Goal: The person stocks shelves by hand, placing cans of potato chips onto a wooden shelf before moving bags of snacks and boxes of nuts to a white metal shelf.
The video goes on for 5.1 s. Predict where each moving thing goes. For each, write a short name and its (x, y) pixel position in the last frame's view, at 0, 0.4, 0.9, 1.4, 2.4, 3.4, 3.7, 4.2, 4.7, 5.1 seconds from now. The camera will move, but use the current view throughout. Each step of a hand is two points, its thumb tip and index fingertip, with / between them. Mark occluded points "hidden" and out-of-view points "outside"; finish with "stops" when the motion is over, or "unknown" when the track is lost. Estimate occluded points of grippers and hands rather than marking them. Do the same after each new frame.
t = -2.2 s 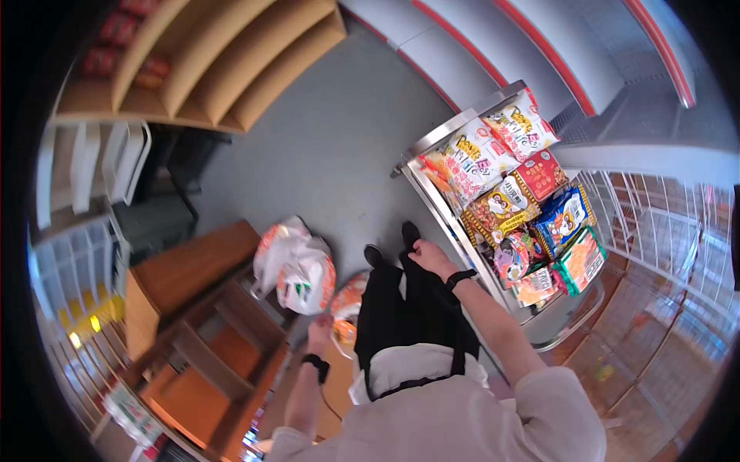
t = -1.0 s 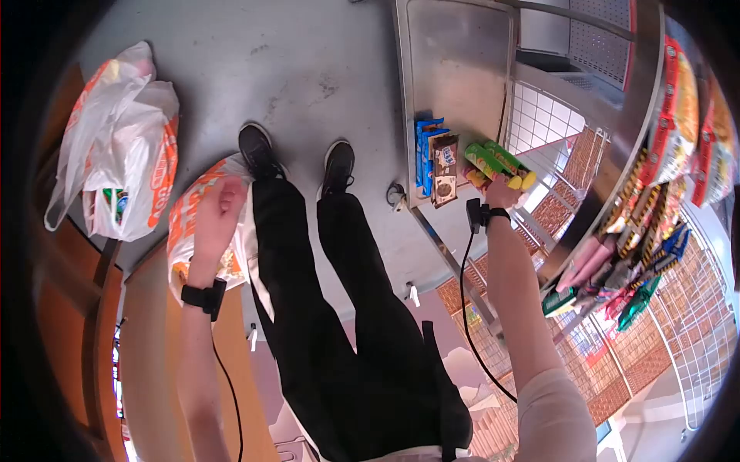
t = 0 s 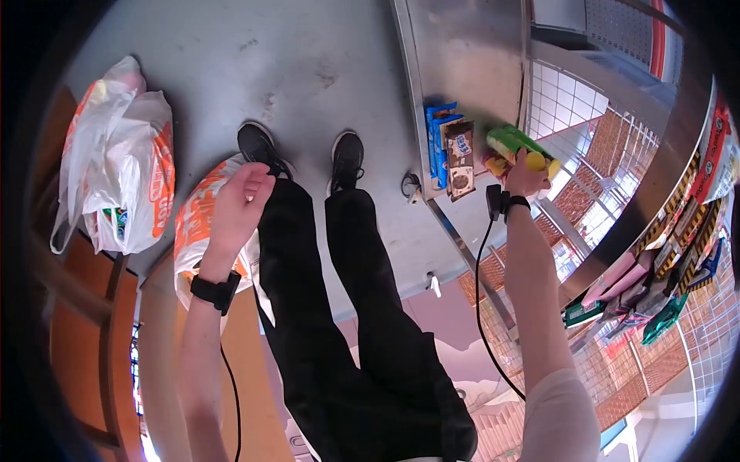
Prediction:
green chip can with yellow lid: (513, 149) (476, 107) (290, 175) (267, 196) (265, 171) (173, 428) hidden hidden hidden hidden
green chip can with yellow lid: (533, 148) (533, 148) (533, 148) (533, 148) (529, 144) (293, 356) hidden hidden hidden hidden
left hand: (269, 179)/(263, 170) (272, 168)/(262, 151) (282, 203)/(277, 155) (264, 221)/(246, 179) (274, 191)/(249, 152) unknown
right hand: (518, 150)/(546, 170) (500, 139)/(525, 142) (316, 216)/(353, 130) (536, 155)/(558, 174) (540, 148)/(562, 162) (339, 369)/(484, 323) unknown

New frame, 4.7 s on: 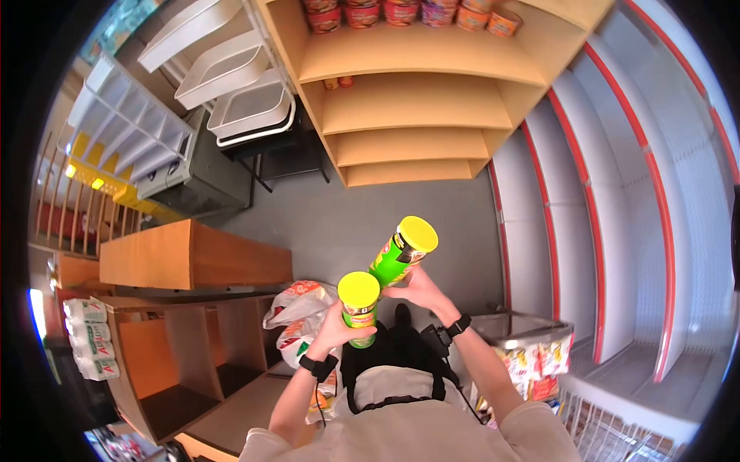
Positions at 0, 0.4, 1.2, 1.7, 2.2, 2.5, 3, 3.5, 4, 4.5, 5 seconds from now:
green chip can with yellow lid: (358, 307) (347, 242) (353, 215) (384, 188) (375, 198) (364, 190) (373, 162) (366, 90) (370, 64) (369, 65) (363, 73)
green chip can with yellow lid: (401, 253) (375, 172) (370, 76) (363, 61) (363, 59) (352, 68) (352, 68) (352, 68) (352, 68) hidden hidden
left hand: (374, 332)/(365, 300) (358, 254)/(350, 233) (362, 218)/(347, 213) (388, 193)/(374, 186) (381, 201)/(367, 196) (375, 188)/(358, 190) (378, 162)/(359, 166) (371, 198)/(360, 198) (386, 257)/(381, 259) (386, 263)/(383, 267) (383, 261)/(382, 266)
right hand: (382, 294)/(381, 259) (369, 188)/(376, 178) (367, 84)/(374, 71) (357, 69)/(362, 54) (356, 66)/(359, 53) (365, 76)/(366, 72) (384, 184)/(375, 179) (363, 107)/(364, 97) (362, 77)/(368, 62) (364, 78)/(368, 63) (364, 85)/(368, 74)

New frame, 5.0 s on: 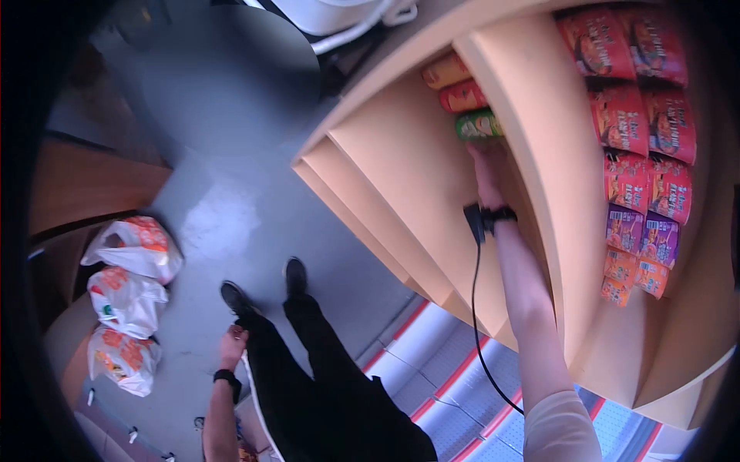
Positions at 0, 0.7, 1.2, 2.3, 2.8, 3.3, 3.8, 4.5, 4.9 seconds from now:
magenta potato chip can: hidden hidden hidden hidden hidden outside outside (260, 457) (211, 415)
left hand: (245, 332)/(240, 330) (186, 365)/(182, 362) (135, 302)/(134, 299) (147, 435)/(142, 426) (150, 420)/(148, 413) (173, 403)/(174, 399) (185, 407)/(186, 403) (193, 418)/(195, 412) (198, 427)/(209, 422)
right hand: (466, 142)/(485, 134) (378, 348)/(385, 336) (305, 412)/(315, 401) outside/(238, 461) (212, 454)/(215, 452) (239, 447)/(245, 452) outside outside (219, 440)/(229, 443)

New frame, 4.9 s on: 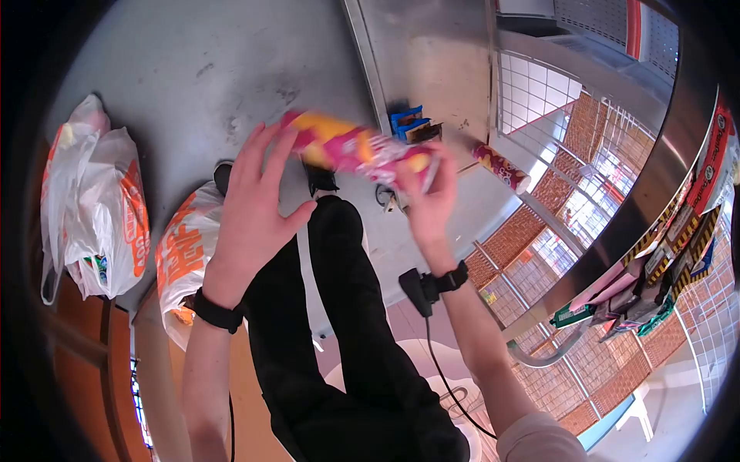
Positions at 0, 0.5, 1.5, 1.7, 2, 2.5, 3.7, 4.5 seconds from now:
magenta potato chip can: (358, 150) (292, 190) (293, 217) (262, 258) (199, 374) hidden hidden hidden
magenta potato chip can: (501, 166) (501, 166) (502, 152) (501, 137) (487, 263) hidden hidden hidden
left hand: (306, 196)/(295, 132) (281, 220)/(270, 175) (286, 249)/(267, 202) (250, 328)/(212, 279) unknown
right hand: (396, 166)/(426, 144) (490, 130)/(501, 135) (503, 152)/(527, 176) (494, 141)/(526, 167) (444, 218)/(527, 176) unknown

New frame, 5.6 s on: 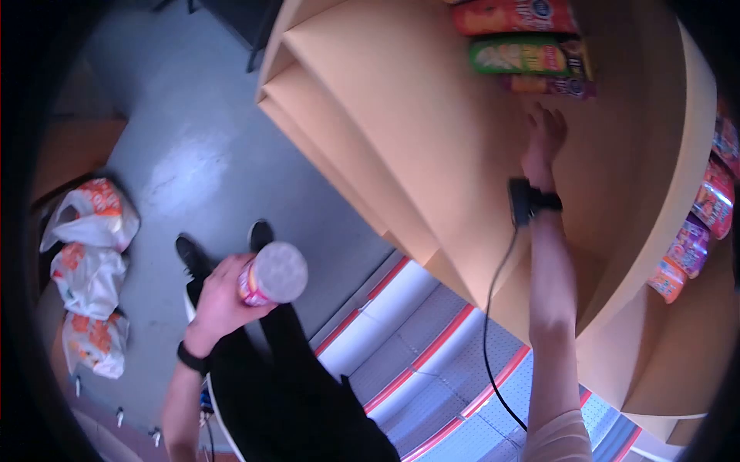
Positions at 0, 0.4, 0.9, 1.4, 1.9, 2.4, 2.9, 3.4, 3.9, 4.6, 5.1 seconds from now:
magenta potato chip can: (271, 276) (272, 273) (453, 231) (549, 109) (547, 97) (517, 92) (524, 111) (531, 130) (538, 149) stops
left hand: (269, 306)/(254, 260) (298, 308)/(274, 251) (283, 299)/(274, 250) (202, 304)/(194, 293) (184, 308)/(178, 304) (194, 339)/(188, 334) (139, 355)/(139, 349) (88, 302)/(84, 290) (114, 349)/(111, 341) (156, 435)/(154, 428) (168, 403)/(167, 397)
right hand: (536, 106)/(547, 102) (308, 330)/(311, 277) (384, 264)/(406, 224) (517, 96)/(546, 94) (508, 87)/(536, 86) (506, 93)/(532, 87) (358, 361)/(365, 339) (258, 448)/(270, 432) outside/(214, 458) (188, 461)/(193, 456) (185, 404)/(200, 409)

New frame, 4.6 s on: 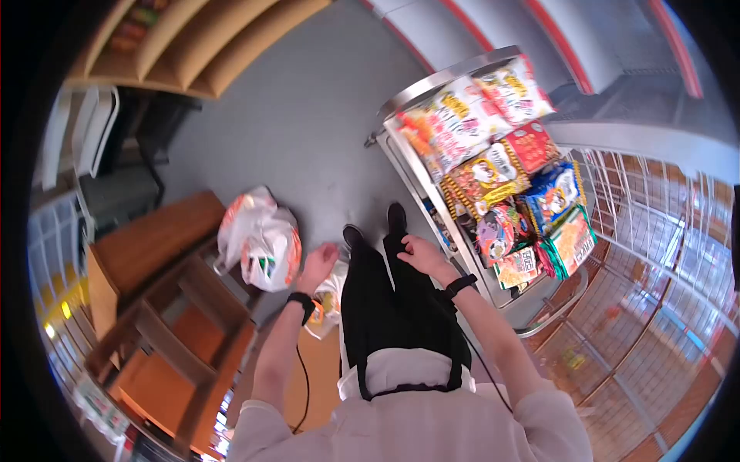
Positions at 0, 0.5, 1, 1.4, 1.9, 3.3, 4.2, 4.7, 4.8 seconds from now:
brown cookie packs: (444, 223) (444, 223) (445, 216) (430, 216) (380, 224) (370, 243) (245, 311) (165, 225) (148, 203)
blue cookie packs: (430, 213) (430, 213) (430, 213) (430, 213) (430, 213) (443, 215) (320, 253) (239, 130) (225, 99)
left hand: (335, 253)/(333, 249) (368, 230)/(365, 227) (374, 242)/(372, 240) (383, 244)/(380, 236) (382, 240)/(373, 226) (374, 254)/(365, 245) (259, 314)/(242, 300) (175, 226)/(165, 218) (156, 204)/(150, 199)
right hand: (398, 256)/(404, 244) (416, 232)/(433, 220) (437, 229)/(453, 216) (421, 226)/(435, 218) (371, 231)/(378, 226) (432, 223)/(445, 213) (320, 291)/(318, 247) (247, 150)/(233, 101) (224, 108)/(215, 68)

